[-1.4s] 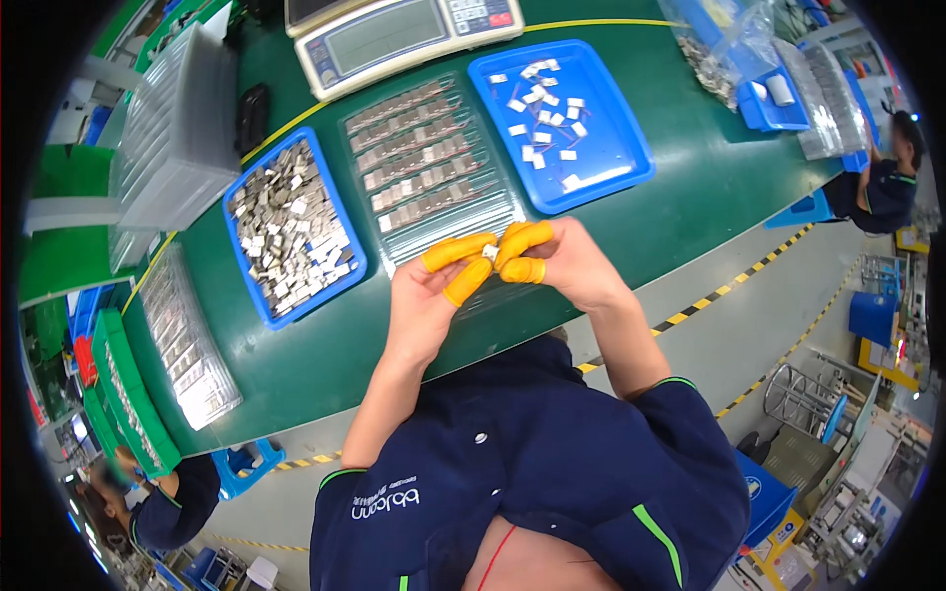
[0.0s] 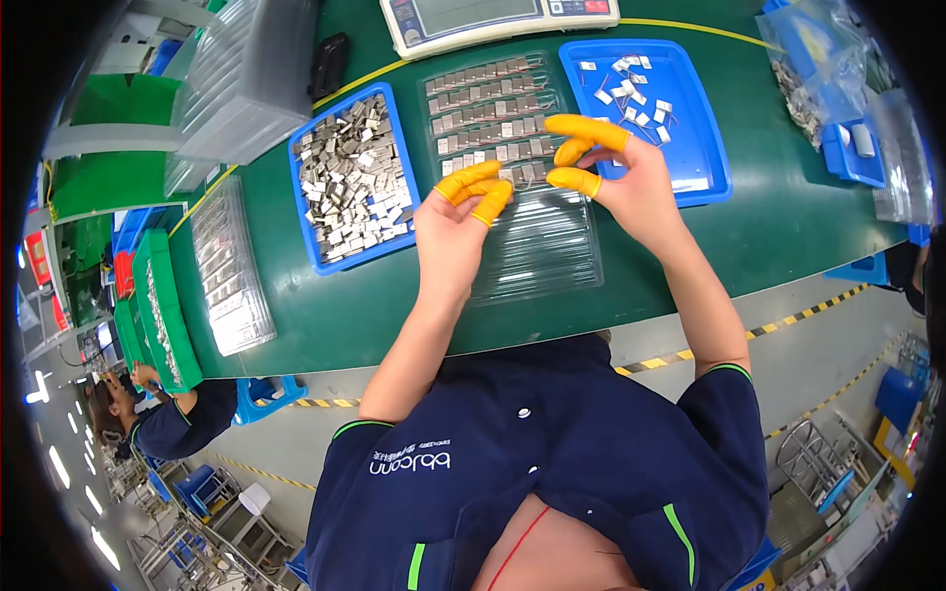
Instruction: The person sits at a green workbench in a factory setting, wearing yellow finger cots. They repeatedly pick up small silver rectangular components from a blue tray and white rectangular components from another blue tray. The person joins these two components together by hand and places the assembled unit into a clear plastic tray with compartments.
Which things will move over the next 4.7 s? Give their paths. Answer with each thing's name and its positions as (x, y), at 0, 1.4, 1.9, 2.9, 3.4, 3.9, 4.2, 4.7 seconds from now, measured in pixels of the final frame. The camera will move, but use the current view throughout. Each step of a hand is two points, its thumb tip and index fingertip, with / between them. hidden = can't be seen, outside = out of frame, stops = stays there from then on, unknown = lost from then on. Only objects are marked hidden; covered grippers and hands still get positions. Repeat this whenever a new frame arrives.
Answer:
blue tray of silver components: (355, 177) (355, 177) (355, 177) (355, 177) (362, 188) (368, 197) (373, 191) (371, 172)
silver component with white insert: (503, 177) (552, 173) stops
right hand: (557, 176)/(553, 134) (592, 182)/(578, 172) (581, 189)/(577, 176) (641, 150)/(677, 126) (646, 147)/(659, 96) (645, 137)/(657, 123) (639, 135)/(645, 121) (646, 137)/(657, 130)

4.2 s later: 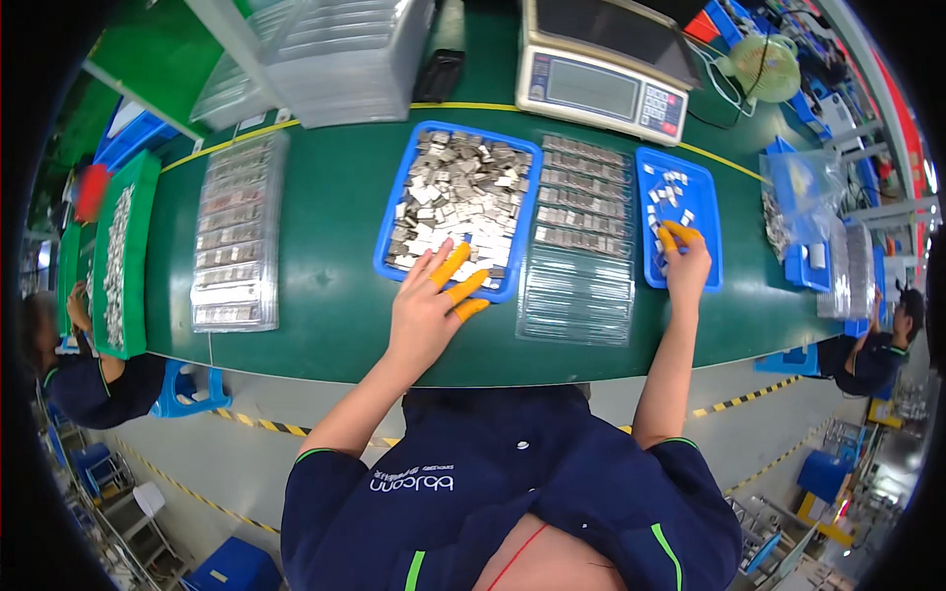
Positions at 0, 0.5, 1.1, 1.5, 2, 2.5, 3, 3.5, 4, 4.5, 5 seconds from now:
blue tray of silver components: (460, 210) (471, 192) stops
silver rectangular shell: hidden hidden hidden hidden hidden hidden (431, 161) (535, 261) (546, 271) (542, 291) (545, 296)
white wired component: hidden hidden hidden hidden hidden hidden (703, 229) (573, 260) (553, 270) (541, 292) hidden
left hand: (481, 305)/(485, 275) (511, 316)/(524, 259) (558, 386)/(579, 339) (561, 380)/(579, 330) (484, 283)/(504, 247) (452, 182)/(446, 153) (438, 166)/(436, 150) (519, 262)/(522, 246) (528, 277)/(532, 260) (524, 295)/(528, 281) (526, 298)/(533, 280)
right hand: (665, 233)/(671, 224) (668, 236)/(675, 232) (667, 243)/(676, 250) (666, 240)/(675, 246) (684, 230)/(695, 221) (695, 235)/(703, 229) (700, 239)/(710, 231) (574, 274)/(580, 253) (564, 289)/(569, 267) (546, 303)/(544, 289) (543, 305)/(543, 291)

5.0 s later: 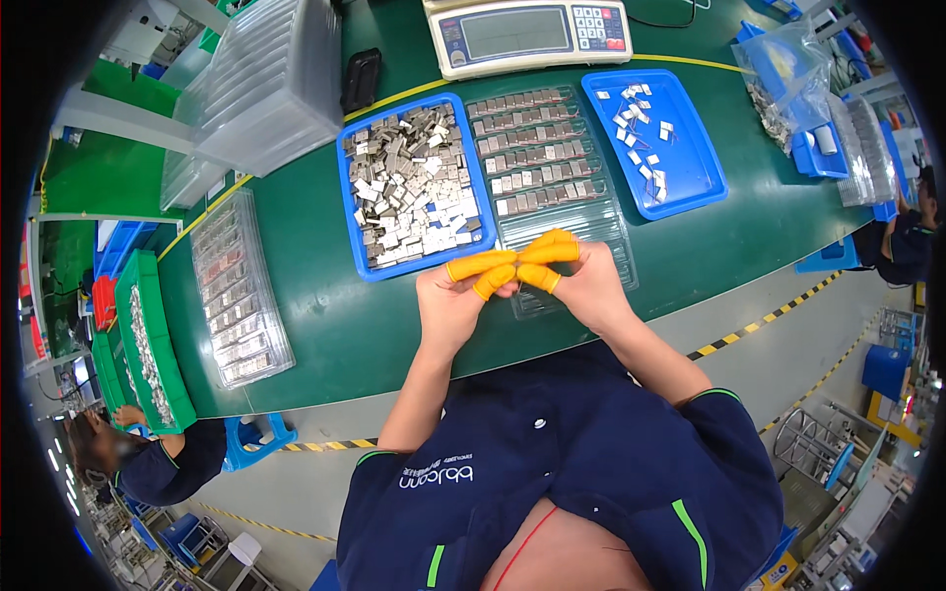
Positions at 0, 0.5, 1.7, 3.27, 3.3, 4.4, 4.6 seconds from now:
silver rectangular shell: (516, 266) (510, 236) (507, 228) stops
silver rectangular shell: hidden hidden (458, 218) (511, 240) (511, 240) (516, 260) (516, 262)
white wired component: hidden hidden (625, 160) (523, 239) (523, 240) hidden hidden
left hand: (502, 272)/(506, 251) (424, 227)/(412, 209) (447, 229)/(445, 205) (504, 261)/(498, 236) (504, 261)/(500, 237) (515, 270)/(509, 267) (509, 265)/(507, 267)
right hand: (524, 273)/(520, 258) (527, 239)/(520, 229) (621, 167)/(630, 151) (540, 244)/(533, 224) (541, 245)/(533, 226) (531, 276)/(532, 252) (536, 269)/(531, 252)

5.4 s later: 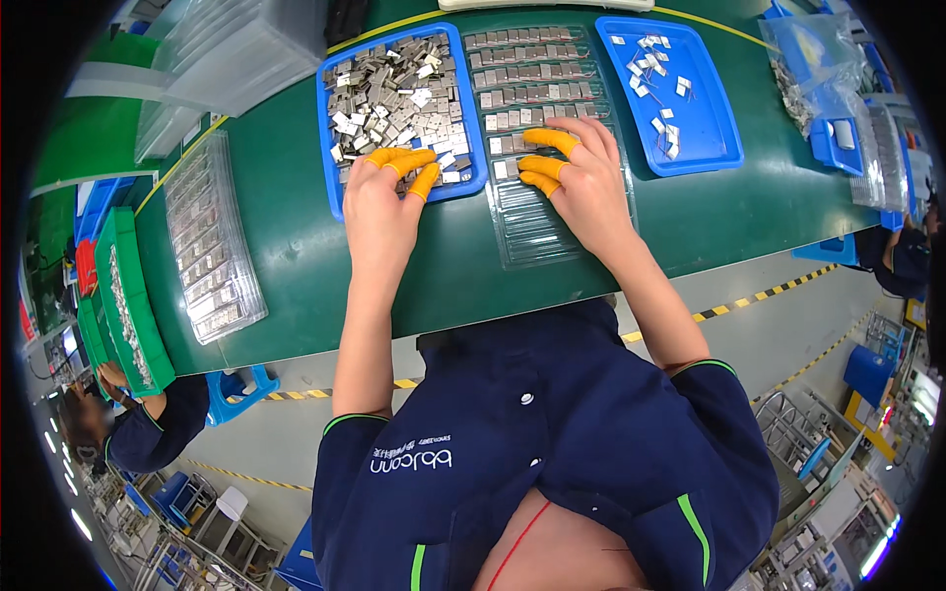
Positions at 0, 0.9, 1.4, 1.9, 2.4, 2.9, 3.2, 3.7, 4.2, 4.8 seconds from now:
silver rectangular shell: hidden (421, 150) (488, 147) (493, 151) (501, 172) (507, 180) (522, 221) (532, 249) (521, 167) (520, 166)
white wired component: hidden (642, 92) (550, 136) (521, 152) (514, 169) (517, 180) (529, 222) hidden hidden hidden
left hand: (430, 177)/(421, 159) (419, 148)/(422, 142) (485, 167)/(471, 140) (485, 168)/(477, 140) (488, 188)/(482, 164) (493, 195)/(492, 174) (506, 227)/(504, 204) (515, 252)/(516, 232) (421, 179)/(416, 161) (435, 167)/(418, 155)
right hand: (536, 176)/(535, 167) (644, 94)/(656, 87) (557, 144)/(560, 128) (534, 159)/(534, 138) (534, 175)/(529, 157) (535, 184)/(529, 166) (534, 228)/(521, 202) (536, 256)/(528, 232) (536, 174)/(537, 163) (674, 120)/(677, 107)

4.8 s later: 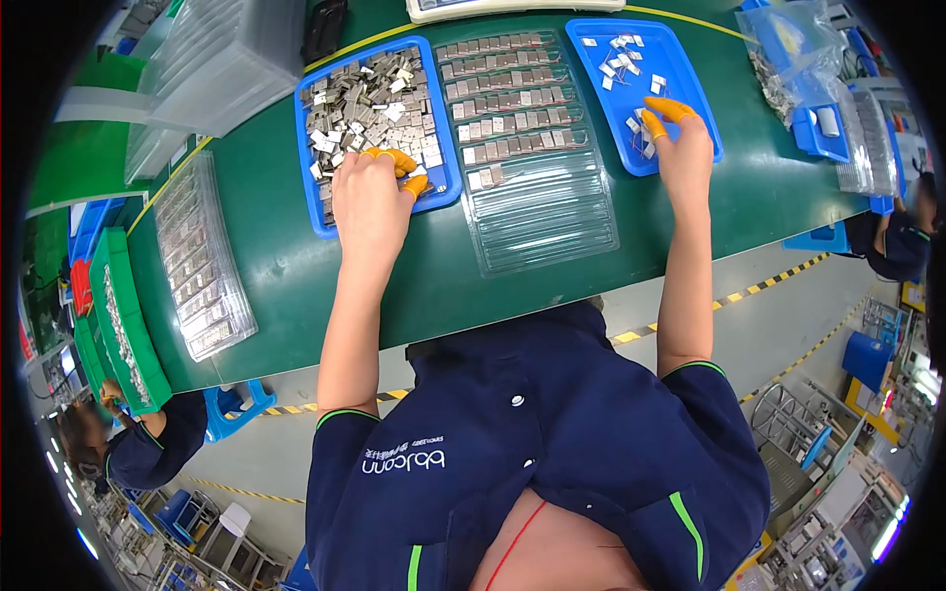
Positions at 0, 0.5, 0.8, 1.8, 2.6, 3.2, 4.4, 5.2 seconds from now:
silver rectangular shell: hidden (385, 151) (457, 163) (507, 200) (509, 171) stops
white wired component: (608, 83) (607, 79) (550, 106) (518, 203) hidden hidden hidden hidden
silver rectangular shell: hidden hidden hidden hidden hidden hidden (446, 134) (486, 171)
white wired component: hidden hidden hidden hidden hidden hidden (536, 147) (500, 173)
left hand: (413, 178)/(396, 167) (392, 167)/(381, 149) (444, 176)/(443, 155) (493, 208)/(493, 182) (418, 195)/(419, 174) (423, 179)/(409, 174) (449, 154)/(441, 126) (473, 178)/(469, 157)
right hand: (651, 119)/(654, 105) (619, 86)/(617, 67) (570, 112)/(574, 92) (526, 209)/(517, 184) (530, 178)/(530, 164) (633, 149)/(634, 132) (547, 155)/(545, 129) (518, 182)/(515, 160)

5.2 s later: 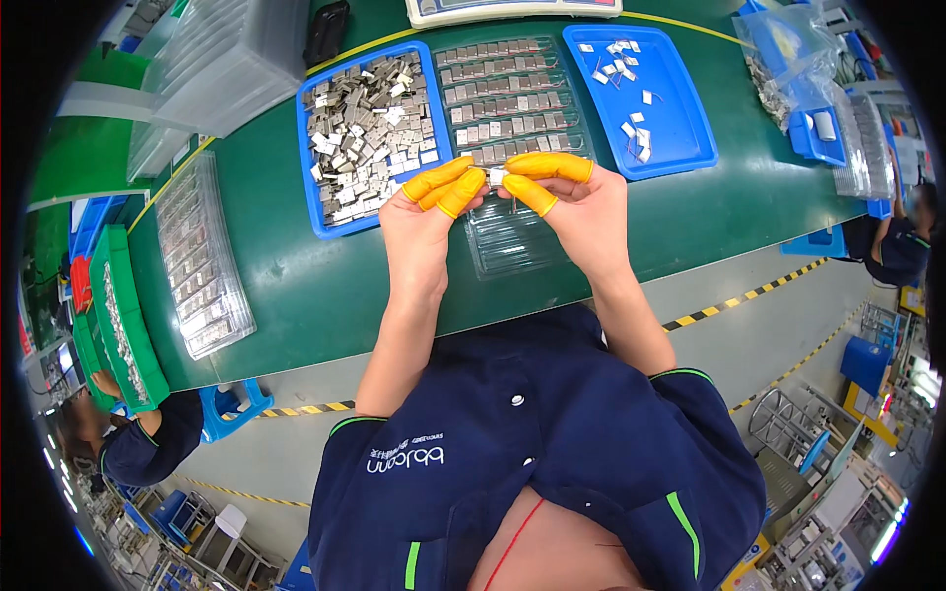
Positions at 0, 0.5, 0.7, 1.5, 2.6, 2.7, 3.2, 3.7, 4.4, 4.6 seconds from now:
silver rectangular shell: (483, 174) (496, 190) (494, 184) (518, 172) (516, 172) (516, 172) (516, 172) hidden hidden hidden
white wired component: (497, 176) (505, 199) (499, 188) hidden hidden hidden hidden hidden hidden hidden
silver rectangular shell: hidden hidden hidden hidden hidden hidden (453, 161) (474, 174) (486, 179) (501, 191)
white wired component: (647, 98) (647, 98) (647, 98) (647, 98) (650, 95) (651, 100) (552, 144) (496, 175) (503, 179) (514, 191)
left hand: (470, 182)/(466, 161) (486, 205)/(484, 184) (486, 200)/(483, 182) (417, 183)/(398, 160) (424, 169)/(418, 159) (425, 169)/(419, 164) (458, 181)/(452, 148) (461, 184)/(460, 165) (480, 195)/(473, 170) (489, 207)/(484, 184)
right hand: (514, 185)/(511, 164) (506, 205)/(504, 184) (503, 202)/(504, 180) (545, 176)/(533, 165) (654, 100)/(657, 89) (654, 102)/(663, 95) (561, 155)/(564, 128) (515, 188)/(515, 164) (520, 193)/(518, 173) (530, 200)/(528, 177)

